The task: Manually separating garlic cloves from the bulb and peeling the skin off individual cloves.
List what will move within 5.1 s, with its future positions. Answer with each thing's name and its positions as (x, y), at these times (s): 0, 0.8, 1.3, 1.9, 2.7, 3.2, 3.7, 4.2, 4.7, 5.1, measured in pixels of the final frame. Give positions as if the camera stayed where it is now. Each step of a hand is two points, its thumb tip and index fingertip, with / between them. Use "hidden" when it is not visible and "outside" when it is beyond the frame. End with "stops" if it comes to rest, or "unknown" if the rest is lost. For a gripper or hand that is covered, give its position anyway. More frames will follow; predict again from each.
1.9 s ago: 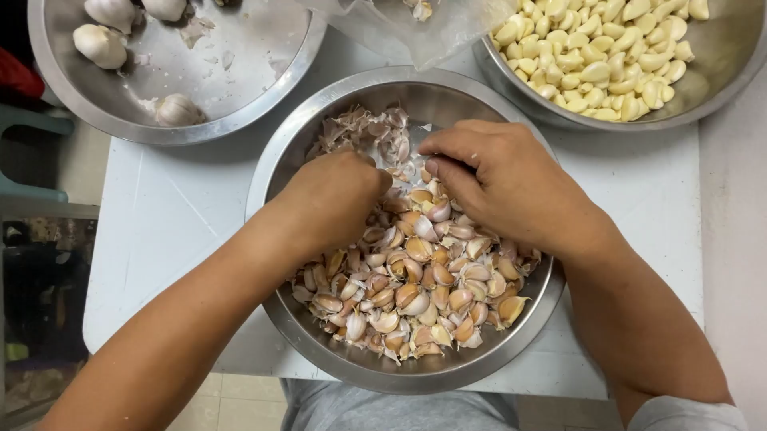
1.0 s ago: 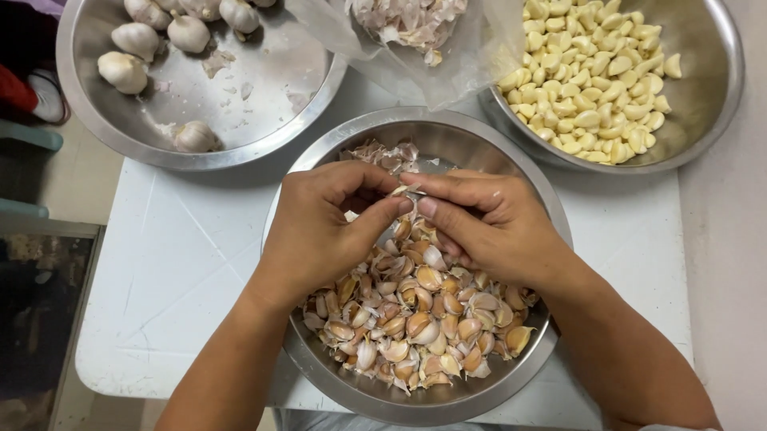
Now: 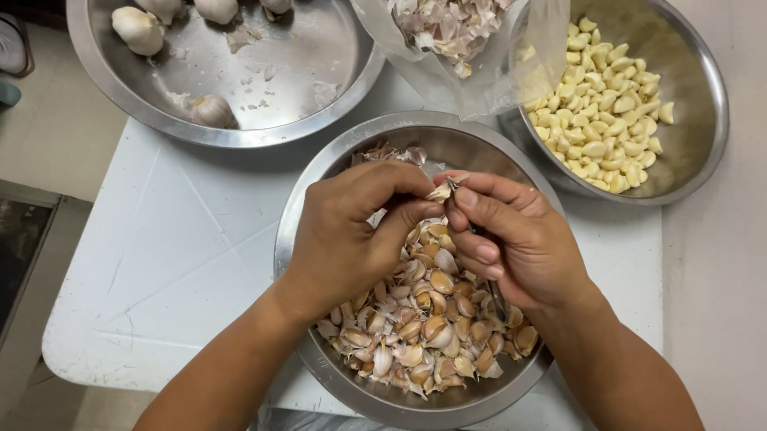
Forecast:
slender garlic clove: (439, 193) (423, 186) (428, 188) (426, 190) (431, 191) (429, 188) (432, 192) (417, 177) (418, 180) (425, 190)
left hand: (436, 205)/(434, 193) (428, 201)/(420, 188) (430, 199)/(425, 183) (432, 207)/(414, 181) (440, 204)/(427, 190) (433, 205)/(423, 176) (440, 207)/(423, 189) (422, 195)/(411, 163) (421, 195)/(411, 169) (428, 203)/(418, 178)
right hand: (466, 202)/(443, 180) (453, 218)/(432, 183) (452, 220)/(433, 188) (456, 222)/(436, 183) (457, 218)/(439, 183) (458, 216)/(438, 183) (456, 221)/(435, 186) (460, 191)/(442, 159) (451, 214)/(429, 173) (453, 223)/(434, 190)

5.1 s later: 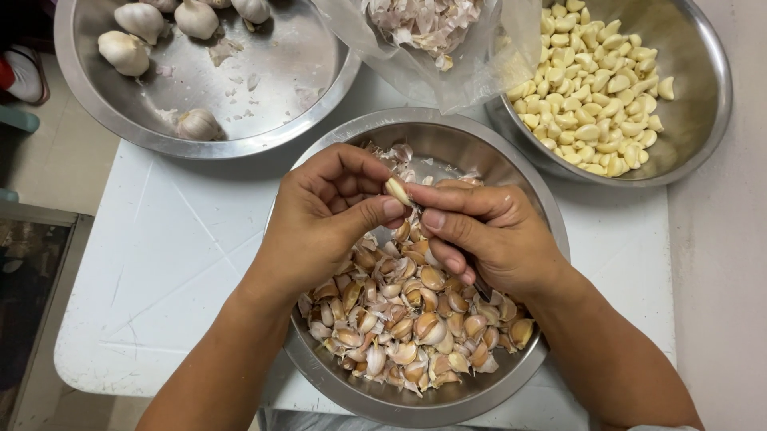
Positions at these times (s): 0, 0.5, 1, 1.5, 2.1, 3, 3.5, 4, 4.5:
slender garlic clove: (398, 192) (403, 196) (400, 195) (402, 187) (409, 194) (408, 217) (389, 182) (400, 190) (406, 197)
small metal paring knife: (454, 251) (456, 252) (476, 224) (458, 244) (454, 243) (460, 240) (459, 242) stops
left hand: (400, 204)/(389, 180) (410, 227)/(398, 180) (410, 218)/(411, 179) (397, 197)/(403, 180) (416, 210)/(415, 179) (407, 231)/(408, 198) (392, 190)/(385, 169) (404, 198)/(394, 181) (405, 206)/(404, 178)
right hand: (430, 222)/(408, 191) (431, 219)/(411, 191) (457, 175)/(444, 144) (432, 210)/(411, 169) (431, 208)/(412, 171) (428, 219)/(419, 204) (429, 217)/(409, 168) (423, 220)/(408, 180) (436, 209)/(414, 182)

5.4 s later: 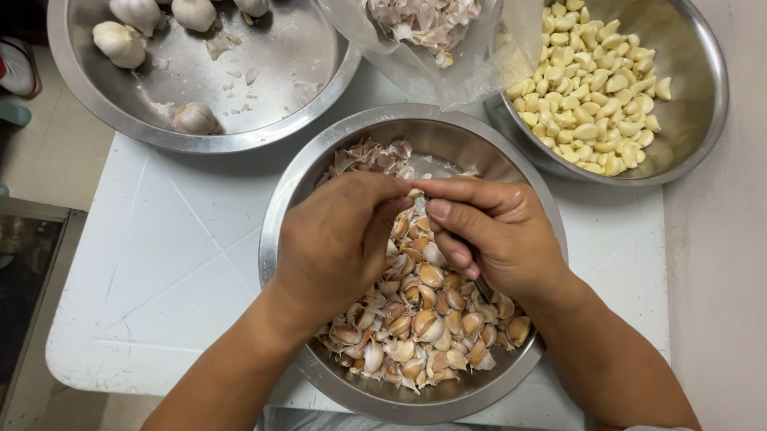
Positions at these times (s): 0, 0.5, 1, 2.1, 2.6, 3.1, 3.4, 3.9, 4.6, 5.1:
slender garlic clove: (415, 194) (408, 186) (383, 179) hidden hidden hidden hidden hidden hidden hidden
left hand: (404, 198)/(403, 190) (399, 199)/(407, 182) (379, 178)/(382, 175) (535, 96)/(560, 75) (384, 226)/(379, 231) (387, 204)/(393, 208) (410, 221)/(407, 227) (360, 224)/(387, 222) (413, 206)/(407, 190) (413, 203)/(401, 184)
right hand: (436, 211)/(413, 183) (437, 209)/(417, 183) (431, 204)/(415, 165) (425, 223)/(418, 230) (452, 213)/(427, 187) (447, 208)/(410, 183) (462, 188)/(436, 161) (458, 193)/(435, 168) (433, 214)/(404, 177) (423, 211)/(402, 174)

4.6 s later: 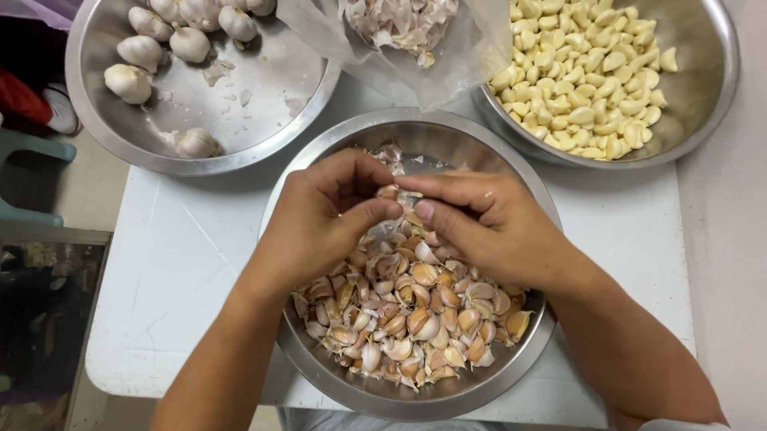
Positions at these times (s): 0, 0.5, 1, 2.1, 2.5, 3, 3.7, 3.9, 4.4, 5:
plump garlic clove: (388, 193) (387, 189) (396, 195) (375, 186) (378, 186) (378, 195) (355, 179) (366, 174) (351, 170) (350, 174)
small metal paring knife: hidden hidden hidden hidden hidden hidden (408, 227) (423, 222) (409, 220) (415, 216)
left hand: (402, 206)/(394, 191) (400, 204)/(387, 186) (404, 210)/(387, 196) (376, 208)/(366, 169) (381, 208)/(373, 171) (384, 215)/(366, 188) (366, 197)/(339, 178) (364, 196)/(346, 166) (351, 185)/(335, 167) (352, 181)/(359, 158)
right hand: (419, 212)/(391, 179) (411, 210)/(387, 177) (423, 207)/(402, 182) (409, 214)/(389, 175) (405, 217)/(384, 174) (406, 214)/(387, 184) (382, 194)/(359, 164) (396, 181)/(376, 156) (383, 180)/(367, 156) (387, 177)/(386, 139)

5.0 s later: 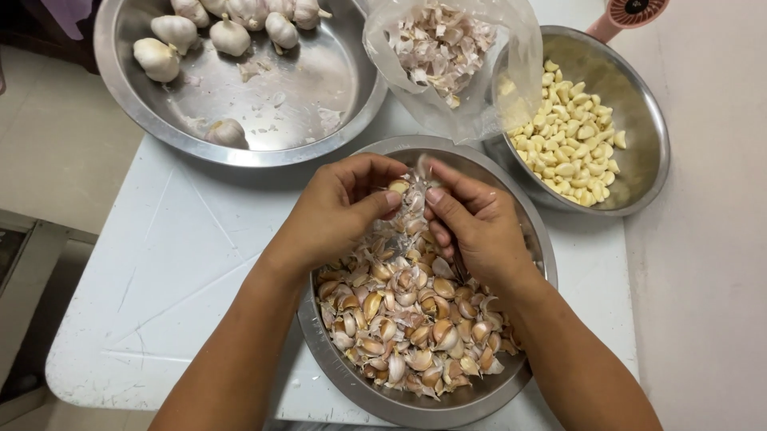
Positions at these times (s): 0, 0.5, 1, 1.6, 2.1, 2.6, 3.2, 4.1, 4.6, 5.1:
plump garlic clove: (398, 188) (400, 191) (406, 191) (409, 190) (409, 190) (413, 194) (409, 189) (405, 180) (409, 188) (413, 182)
small metal paring knife: (451, 233) (446, 236) (441, 239) (439, 240) (438, 241) (442, 240) (438, 242) (451, 235) (448, 241) (446, 234)
left hand: (401, 195)/(407, 175) (393, 192)/(405, 179) (406, 197)/(409, 180) (415, 197)/(413, 178) (414, 197)/(413, 179) (418, 204)/(417, 183) (417, 199)/(411, 178) (409, 189)/(411, 169) (415, 196)/(416, 176) (412, 190)/(418, 164)
right hand: (433, 195)/(431, 162) (431, 199)/(419, 183) (422, 198)/(415, 173) (423, 203)/(417, 176) (421, 203)/(414, 176) (431, 191)/(420, 170) (422, 203)/(417, 173) (434, 195)/(423, 177) stops

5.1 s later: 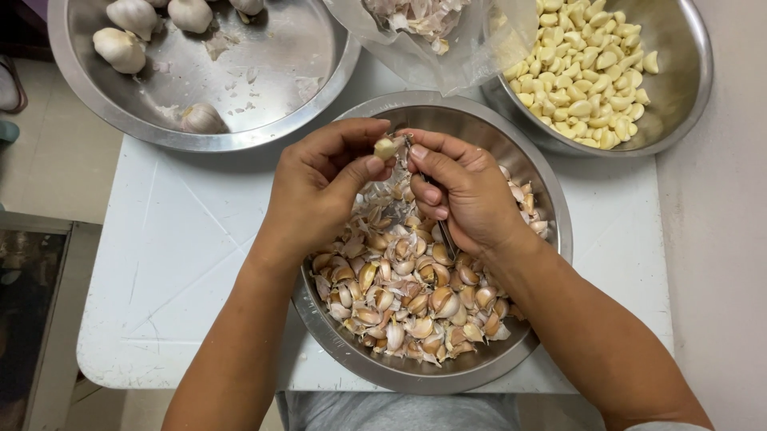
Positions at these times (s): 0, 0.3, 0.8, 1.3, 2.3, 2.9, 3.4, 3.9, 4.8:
plump garlic clove: (387, 147) (362, 136) (382, 157) (385, 160) (378, 150) (379, 152) (371, 144) (386, 158) (387, 156)
small metal paring knife: (433, 200) (451, 195) (443, 203) (435, 211) hidden hidden hidden hidden hidden
left hand: (383, 157)/(386, 126) (359, 144)/(370, 117) (381, 162)/(388, 147) (381, 163)/(388, 149) (370, 142)/(383, 133) (367, 140)/(378, 139) (363, 142)/(368, 130) (381, 156)/(381, 147) (394, 173)/(382, 140)
right hand: (416, 151)/(403, 133) (438, 137)/(424, 119) (409, 172)/(397, 132) (414, 169)/(399, 146) (410, 171)/(402, 126) (388, 181)/(379, 133) (406, 170)/(403, 121) (415, 158)/(405, 134) (406, 167)/(397, 131)

